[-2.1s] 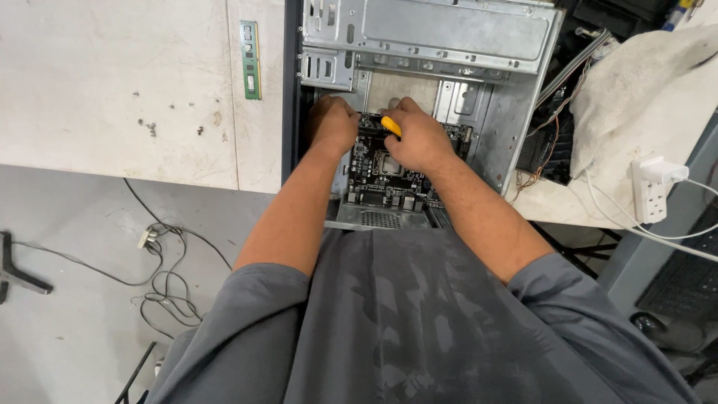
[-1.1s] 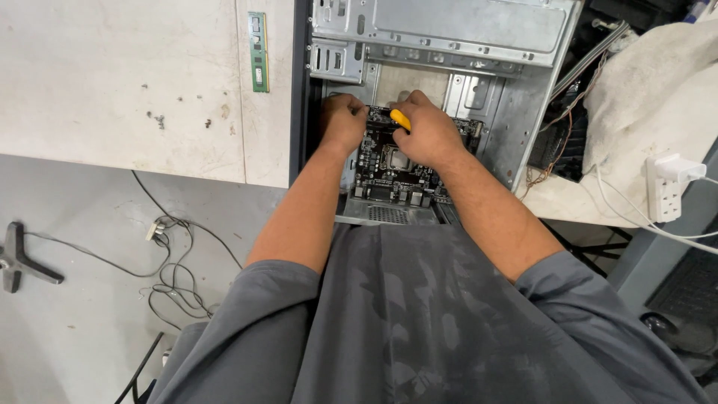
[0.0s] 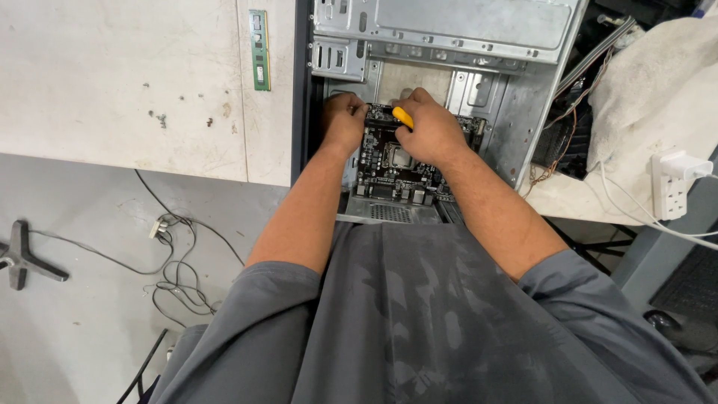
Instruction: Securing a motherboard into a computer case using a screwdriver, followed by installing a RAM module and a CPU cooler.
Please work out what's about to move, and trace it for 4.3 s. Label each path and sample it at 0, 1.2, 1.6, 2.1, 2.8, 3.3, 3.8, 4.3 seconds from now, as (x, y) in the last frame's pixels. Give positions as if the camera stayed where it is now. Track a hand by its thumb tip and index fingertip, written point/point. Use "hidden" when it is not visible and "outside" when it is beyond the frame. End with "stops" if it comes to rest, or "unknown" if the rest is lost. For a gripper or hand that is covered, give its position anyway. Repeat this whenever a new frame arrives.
yellow-handled screwdriver: (403, 116) (402, 117) (402, 118) (407, 114) (387, 105) (374, 102) (372, 104) (368, 100)
left hand: (365, 109)/(366, 110) (370, 108)/(365, 109) (369, 109)/(364, 112) (367, 109)/(364, 112) (376, 153)/(352, 117) (378, 154)/(358, 115) (372, 155)/(357, 119) (368, 155)/(356, 121)
right hand: (402, 130)/(395, 110) (401, 132)/(392, 110) (402, 132)/(392, 111) (398, 122)/(398, 111) (381, 105)/(380, 94) (367, 104)/(370, 93) (365, 105)/(366, 95) (355, 103)/(361, 90)

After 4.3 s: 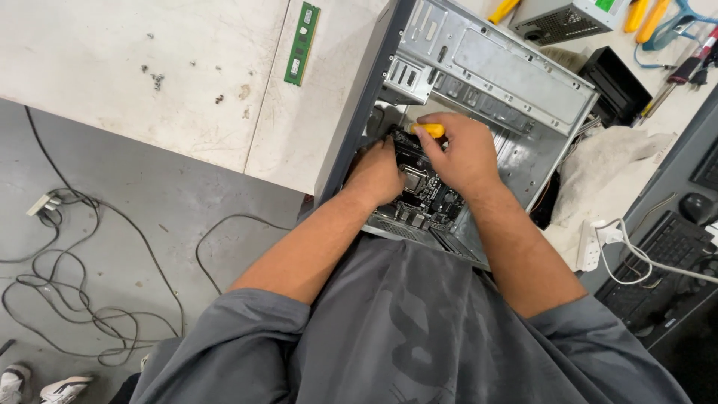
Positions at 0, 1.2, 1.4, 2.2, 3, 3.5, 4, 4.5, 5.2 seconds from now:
yellow-handled screwdriver: (427, 130) (420, 131) (423, 122) (417, 134) (414, 134) (412, 135) (415, 133) (421, 136) (404, 134)
left hand: (403, 179)/(392, 144) (417, 140)/(409, 119) (411, 133)/(408, 128) (404, 142)/(410, 136) (407, 142)/(408, 131) (413, 145)/(415, 119) (410, 140)/(405, 123) (416, 148)/(414, 122) (404, 142)/(405, 131)
right hand: (415, 129)/(420, 119) (422, 127)/(446, 134) (416, 133)/(443, 119) (393, 129)/(440, 151) (398, 139)/(425, 131) (403, 140)/(424, 141) (407, 136)/(430, 148) (413, 139)/(435, 143) (411, 142)/(422, 133)

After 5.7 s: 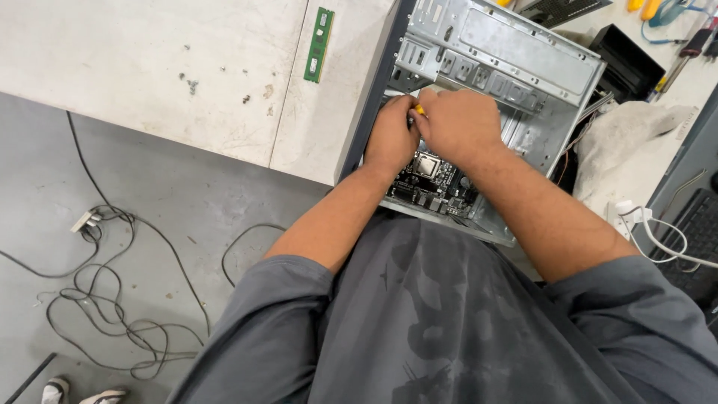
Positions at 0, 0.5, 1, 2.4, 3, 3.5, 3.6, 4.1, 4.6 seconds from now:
yellow-handled screwdriver: (420, 110) (421, 114) (428, 109) (595, 203) (591, 195) (584, 198) (586, 197) (592, 199) (585, 164)
small metal screw: (275, 74) (275, 74) (275, 74) (492, 136) (501, 144) (499, 144) (499, 144) (497, 144) hidden
left hand: (415, 119)/(420, 108) (424, 149)/(417, 104) (267, 81)/(262, 66) (495, 133)/(496, 131) (501, 143)/(502, 140) (497, 146)/(499, 144) (498, 144)/(500, 142) (497, 140)/(497, 138) (486, 144)/(491, 143)
right hand: (415, 118)/(434, 111) (421, 122)/(430, 112) (416, 109)/(436, 111) (629, 216)/(596, 220) (621, 209)/(592, 210) (612, 211)/(584, 213) (615, 209)/(587, 211) (623, 213)/(596, 214) (582, 171)/(587, 151)

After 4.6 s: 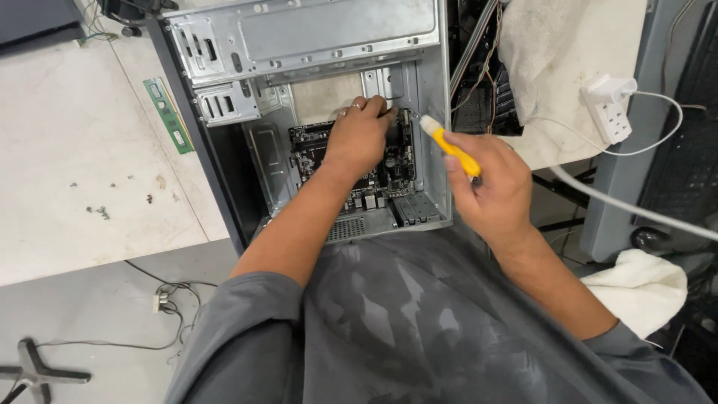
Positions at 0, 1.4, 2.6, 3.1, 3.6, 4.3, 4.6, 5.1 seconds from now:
yellow-handled screwdriver: (449, 146) (417, 128) (418, 122) (415, 124) (417, 120) (417, 122) stops
left hand: (381, 128)/(390, 121) (375, 131)/(392, 119) (377, 131)/(390, 125) (376, 130)/(392, 119) (376, 131)/(391, 121) (378, 129)/(393, 120) (378, 129)/(391, 122) (393, 143)/(395, 121)
right hand: (449, 155)/(443, 131) (419, 134)/(417, 123) (420, 129)/(416, 117) (417, 130)/(413, 117) (416, 127)/(413, 113) (415, 129)/(413, 114) (412, 133)/(412, 122) (393, 124)/(424, 120)

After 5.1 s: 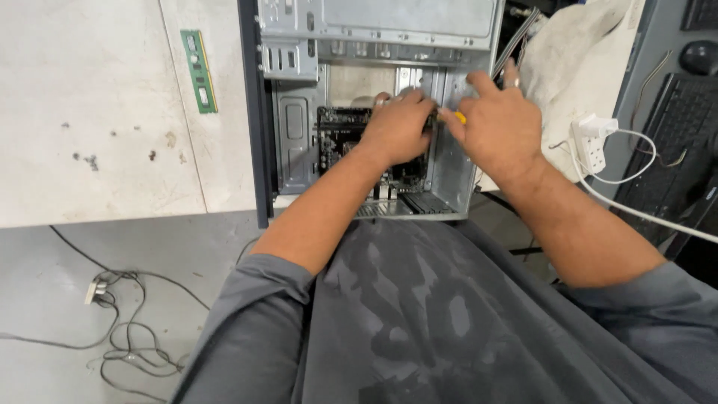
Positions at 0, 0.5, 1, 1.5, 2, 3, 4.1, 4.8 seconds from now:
yellow-handled screwdriver: (458, 118) (449, 123) (450, 124) (436, 120) (434, 115) (440, 112) (449, 118) (442, 119)
left hand: (426, 134)/(430, 115) (441, 127)/(453, 120) (440, 130)/(444, 122) (404, 125)/(423, 111) (422, 122)/(433, 121) (436, 122)/(428, 122) (439, 136)/(451, 111) (440, 128)/(435, 121)
right hand: (439, 112)/(464, 115) (443, 124)/(468, 109) (448, 136)/(465, 112) (436, 123)/(470, 131) (417, 115)/(450, 108) (433, 111)/(466, 126) (434, 127)/(476, 139) (447, 118)/(461, 115)

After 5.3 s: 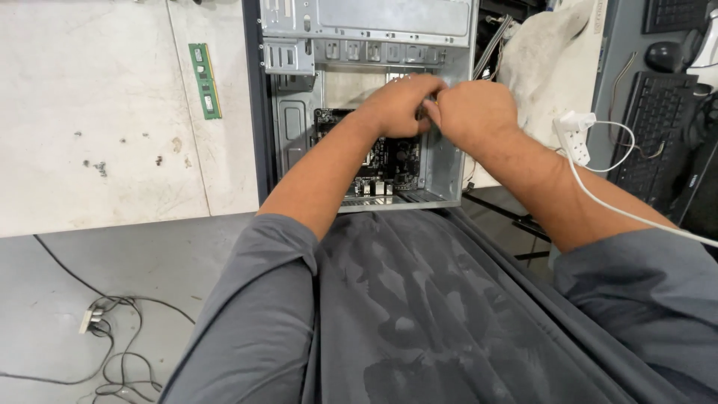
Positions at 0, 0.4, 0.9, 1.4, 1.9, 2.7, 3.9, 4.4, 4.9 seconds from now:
yellow-handled screwdriver: (433, 101) (436, 101) (431, 111) (440, 108) (432, 110) (432, 110) (435, 110) (439, 109) (484, 91)
left hand: (425, 120)/(443, 101) (435, 119)/(436, 110) (429, 119)/(434, 112) (433, 118)/(439, 107) (430, 122)/(430, 114) (401, 118)/(418, 113) (405, 110)/(416, 111) (404, 111)/(416, 111) (408, 106)/(407, 104)
right hand: (425, 105)/(457, 121) (429, 109)/(469, 130) (435, 103)/(465, 127) (429, 110)/(464, 128) (444, 116)/(448, 105) (433, 115)/(447, 103) (436, 115)/(446, 105) (434, 109)/(446, 102) (489, 92)/(499, 96)

